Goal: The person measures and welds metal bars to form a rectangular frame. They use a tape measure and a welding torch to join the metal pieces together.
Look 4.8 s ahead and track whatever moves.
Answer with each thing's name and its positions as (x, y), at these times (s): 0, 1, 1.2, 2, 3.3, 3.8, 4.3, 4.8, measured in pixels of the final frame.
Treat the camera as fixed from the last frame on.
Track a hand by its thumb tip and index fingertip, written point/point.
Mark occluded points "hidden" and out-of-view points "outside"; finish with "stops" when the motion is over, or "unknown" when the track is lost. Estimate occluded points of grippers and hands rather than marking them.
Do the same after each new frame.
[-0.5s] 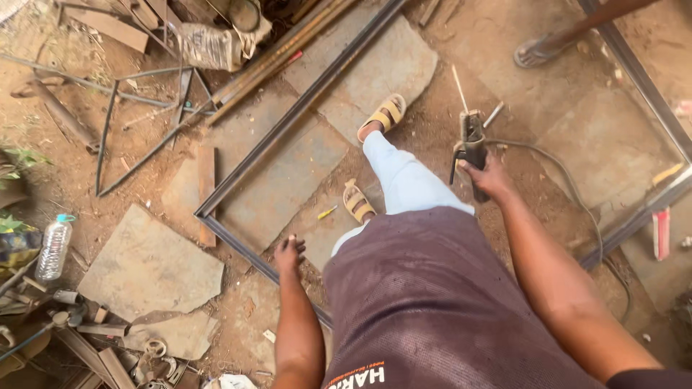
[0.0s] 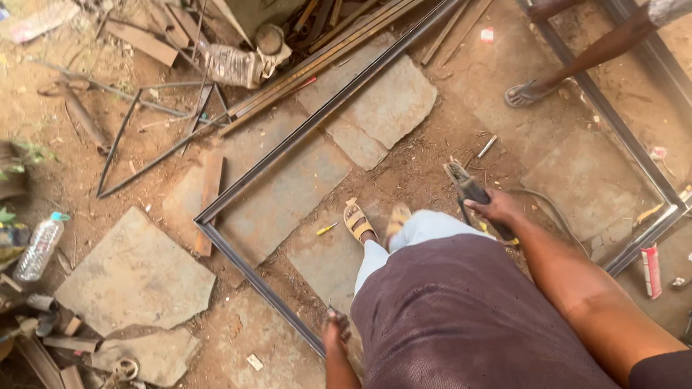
black welding electrode holder: (472, 192) (503, 271) (487, 267) (477, 265) (483, 278) (484, 282) (479, 293) (469, 287)
left hand: (331, 300)/(337, 302) (355, 329)/(344, 326) (351, 351)/(338, 351) (343, 334)/(343, 326) (319, 287)/(332, 269) (437, 185)/(485, 167) (261, 385)/outside (257, 342)/(363, 325)
right hand: (461, 203)/(471, 199) (493, 276)/(502, 279) (481, 274)/(485, 275) (470, 274)/(475, 272) (476, 284)/(479, 275) (476, 287)/(484, 282) (471, 299)/(486, 284) (459, 292)/(470, 281)

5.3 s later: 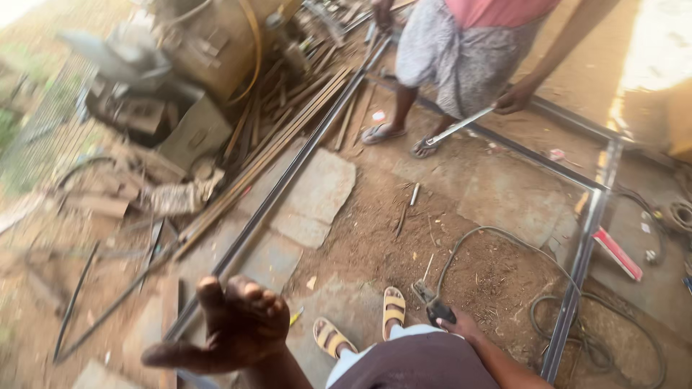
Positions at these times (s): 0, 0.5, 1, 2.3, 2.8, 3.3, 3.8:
black welding electrode holder: (437, 309) (436, 278) (429, 263) (428, 314) (425, 324) (425, 313) (423, 313)
left hand: (146, 359)/(211, 285) outside/(249, 319) outside outside outside outside outside
right hand: (426, 318)/(436, 305) (430, 290)/(438, 283) (423, 279)/(426, 265) (436, 332)/(433, 311) (431, 343)/(423, 320) (431, 331)/(427, 307) (432, 329)/(423, 306)

